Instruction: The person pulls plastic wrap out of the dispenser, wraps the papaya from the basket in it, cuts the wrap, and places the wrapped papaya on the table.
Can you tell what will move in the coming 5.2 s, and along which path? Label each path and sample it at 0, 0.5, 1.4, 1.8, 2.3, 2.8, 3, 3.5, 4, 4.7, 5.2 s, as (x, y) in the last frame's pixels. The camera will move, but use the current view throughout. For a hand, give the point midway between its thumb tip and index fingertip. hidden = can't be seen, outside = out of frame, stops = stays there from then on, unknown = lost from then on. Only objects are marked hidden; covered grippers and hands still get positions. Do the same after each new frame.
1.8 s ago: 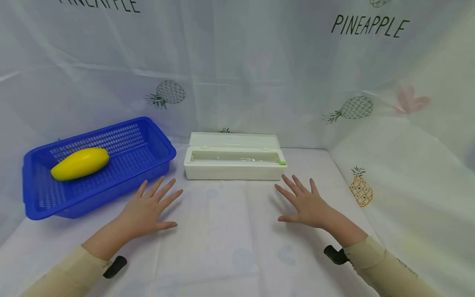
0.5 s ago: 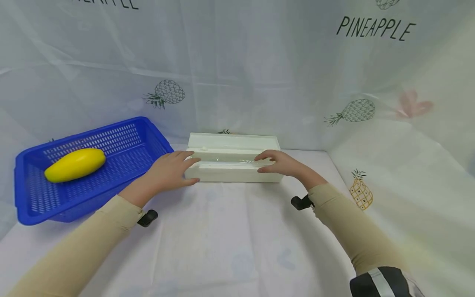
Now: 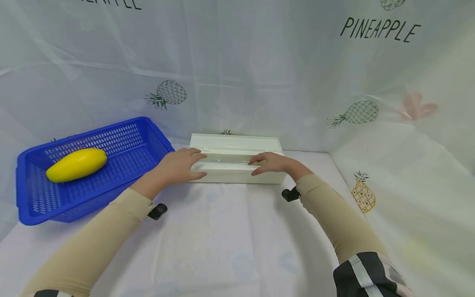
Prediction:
clear plastic wrap: (233, 162) (233, 162) (233, 162) (233, 162) (239, 162) (240, 161) (240, 161) (240, 159) (241, 159) (243, 155) (243, 153)
left hand: (205, 166) (210, 162) (232, 161) (235, 163) (215, 163) (204, 162) (203, 164) (202, 157) (199, 150) (200, 143) (198, 138)
right hand: (251, 171) (256, 166) (258, 162) (258, 163) (261, 166) (270, 167) (273, 166) (276, 162) (277, 155) (281, 146) (283, 139)

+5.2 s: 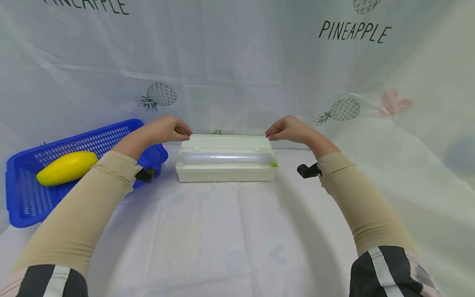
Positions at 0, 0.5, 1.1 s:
left hand: (188, 138) (187, 133) (185, 119)
right hand: (270, 137) (273, 133) (275, 119)

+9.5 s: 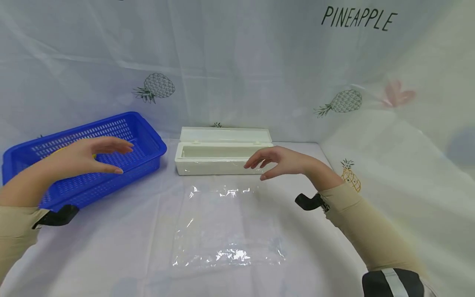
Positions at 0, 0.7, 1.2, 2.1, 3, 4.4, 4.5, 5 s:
yellow papaya: (66, 161) (66, 161) (66, 161) (74, 167) (127, 147) (219, 181) (221, 180) (225, 189)
left hand: (124, 161) (93, 158) (80, 158) (86, 166) (129, 147) (211, 181) (210, 181) (210, 192)
right hand: (255, 174) (222, 171) (223, 177) (223, 183) (219, 187) (235, 191) (240, 188) (246, 190)

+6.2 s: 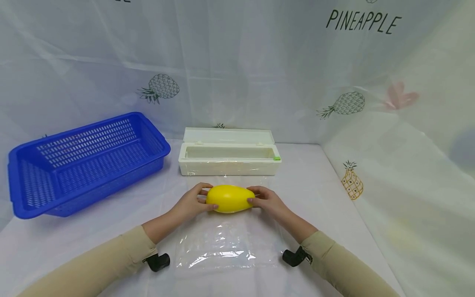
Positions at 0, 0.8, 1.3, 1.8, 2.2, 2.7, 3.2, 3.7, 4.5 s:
clear plastic wrap: (230, 223) (230, 223) (230, 223) (230, 220) (231, 220) (231, 216) (232, 207) (232, 198) (231, 188)
left hand: (214, 198) (197, 228) (180, 276) (177, 279) (177, 278) (175, 259) (173, 229) (171, 212) (178, 178)
right hand: (248, 196) (271, 223) (282, 260) (285, 266) (286, 265) (290, 250) (293, 226) (295, 217) (288, 184)

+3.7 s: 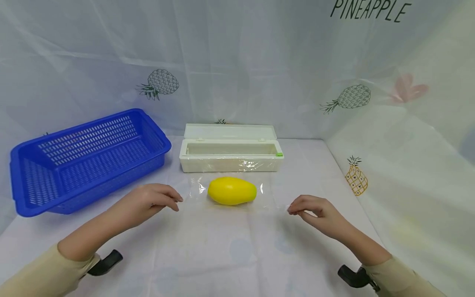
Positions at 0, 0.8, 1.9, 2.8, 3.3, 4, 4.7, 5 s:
clear plastic wrap: (232, 196) (232, 185) (231, 177) (231, 183) (232, 184) (232, 182) (233, 183) (232, 187)
left hand: (171, 210) (178, 176) (189, 160) (195, 181) (195, 194) (201, 169) (231, 179) (230, 187)
right hand: (297, 215) (290, 181) (275, 169) (267, 187) (267, 197) (262, 181) (236, 182) (235, 188)

